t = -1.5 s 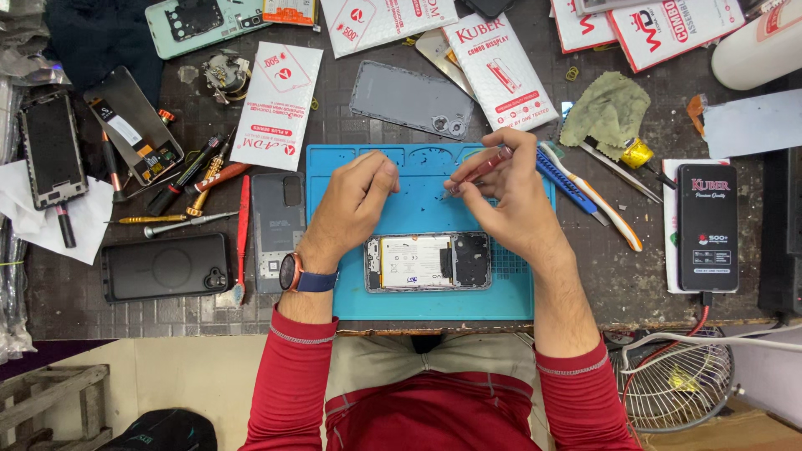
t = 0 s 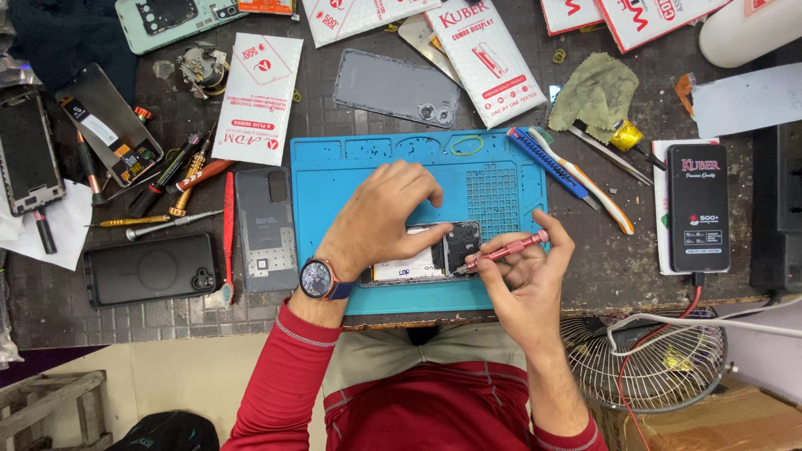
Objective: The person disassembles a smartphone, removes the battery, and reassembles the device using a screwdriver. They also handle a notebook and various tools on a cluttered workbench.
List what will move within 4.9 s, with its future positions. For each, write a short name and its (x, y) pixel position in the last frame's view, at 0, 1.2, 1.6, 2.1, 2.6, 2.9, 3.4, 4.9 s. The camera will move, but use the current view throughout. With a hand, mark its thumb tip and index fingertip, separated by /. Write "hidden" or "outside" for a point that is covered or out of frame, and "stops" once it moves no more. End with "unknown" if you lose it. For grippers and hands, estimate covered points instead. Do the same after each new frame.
red precision screwdriver: (506, 251) (506, 257) (504, 264) hidden hidden hidden hidden (465, 275)
left hand: (443, 228)/(430, 204) (449, 266)/(437, 230) (448, 270)/(437, 233) (404, 185)/(402, 181) (368, 149)/(372, 148) (373, 150)/(375, 149) (374, 151)/(377, 150) (383, 145)/(382, 156)
right hand: (482, 260)/(533, 212) (479, 265)/(529, 226) (478, 271)/(529, 232) (463, 295)/(459, 274) (463, 295)/(493, 283) (468, 285)/(491, 275) (454, 285)/(490, 267) (464, 288)/(481, 266)

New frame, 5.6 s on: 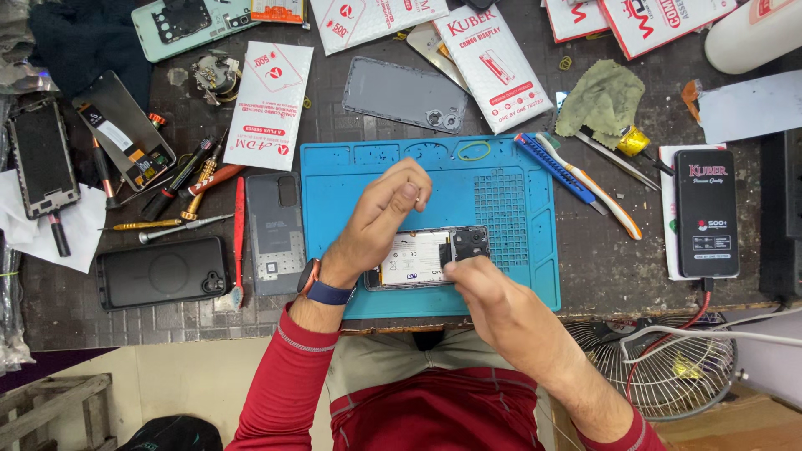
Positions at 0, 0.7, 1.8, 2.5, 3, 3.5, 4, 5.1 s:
red precision screwdriver: (492, 249) (513, 218) (508, 226) (368, 215) (369, 213) (365, 212) (362, 210) (357, 210)
left hand: (412, 185)/(418, 210) (433, 202)/(430, 221) (412, 192)/(433, 216) (232, 141)/(270, 149) (235, 139)/(272, 147) (235, 141)/(273, 148) (237, 140)/(278, 148) (242, 131)/(285, 139)
right hand: (461, 293)/(465, 260) (464, 217)/(555, 189) (458, 222)/(543, 193) (368, 229)/(368, 193) (367, 231)/(368, 193) (353, 239)/(347, 211) (361, 225)/(363, 203) (356, 229)/(357, 205)

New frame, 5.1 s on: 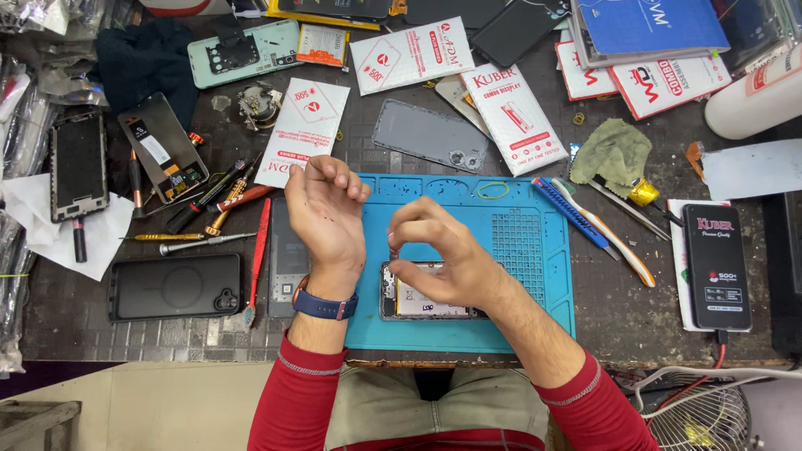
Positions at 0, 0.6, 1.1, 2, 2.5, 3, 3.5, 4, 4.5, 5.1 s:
red precision screwdriver: (393, 246) (392, 247) (388, 252) (397, 241) (529, 169) (519, 158) (453, 234) (468, 195) (471, 205) (495, 207)
left hand: (291, 167)/(328, 176) (293, 165)/(331, 178) (295, 164)/(333, 177) (297, 163)/(335, 178) (301, 160)/(332, 176) (310, 160)/(336, 175) (311, 160)/(334, 175) (415, 184)/(429, 189) (442, 211)/(451, 210) (438, 205)/(445, 205)
right hand: (389, 265)/(396, 240) (392, 264)/(401, 242) (390, 267)/(394, 245) (397, 261)/(407, 237) (525, 169)/(578, 138) (514, 171)/(515, 134) (440, 242)/(443, 230) (454, 206)/(459, 200) (451, 213)/(456, 208) (448, 208)/(454, 198)

